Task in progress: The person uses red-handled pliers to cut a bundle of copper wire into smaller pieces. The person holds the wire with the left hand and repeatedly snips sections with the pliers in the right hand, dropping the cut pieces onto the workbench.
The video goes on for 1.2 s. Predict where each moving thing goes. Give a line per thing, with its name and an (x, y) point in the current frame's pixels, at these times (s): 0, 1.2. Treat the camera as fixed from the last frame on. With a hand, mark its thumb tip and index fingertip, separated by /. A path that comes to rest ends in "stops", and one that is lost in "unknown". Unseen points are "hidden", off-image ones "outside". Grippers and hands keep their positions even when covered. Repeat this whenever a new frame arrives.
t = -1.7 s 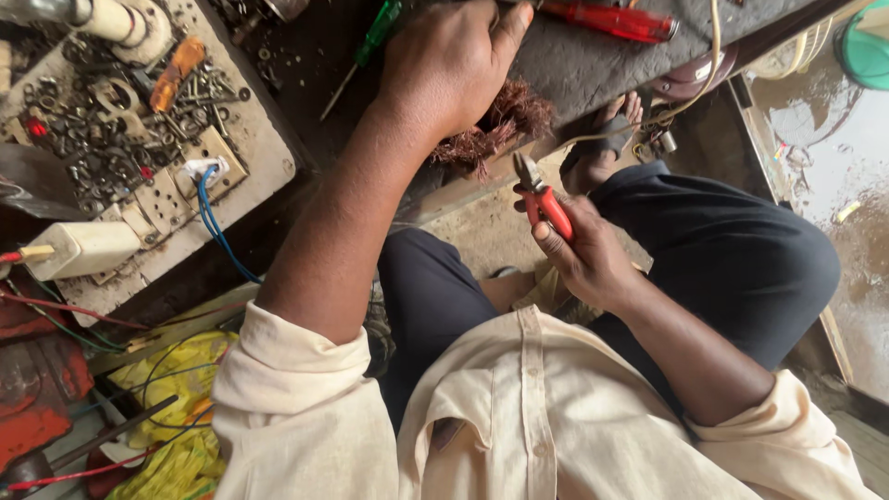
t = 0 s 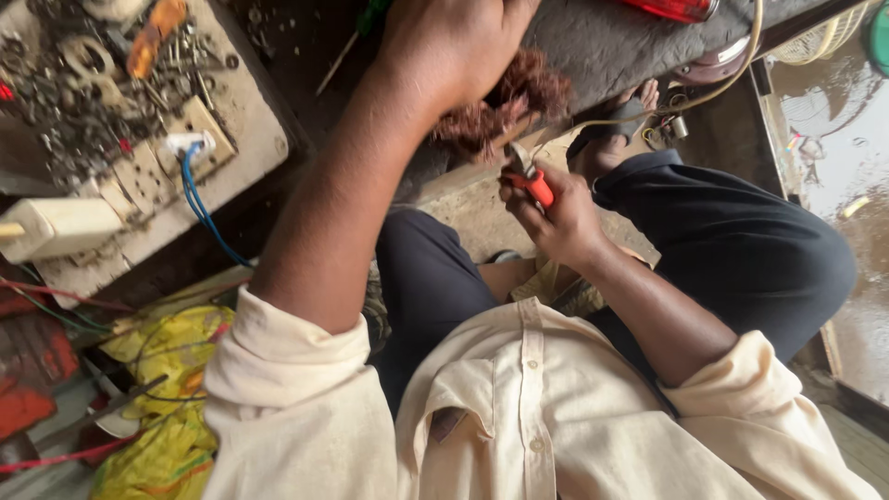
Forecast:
red-handled pliers: (528, 181) (585, 211)
left hand: outside/(504, 2) outside
right hand: (512, 201)/(508, 187) (582, 258)/(567, 216)

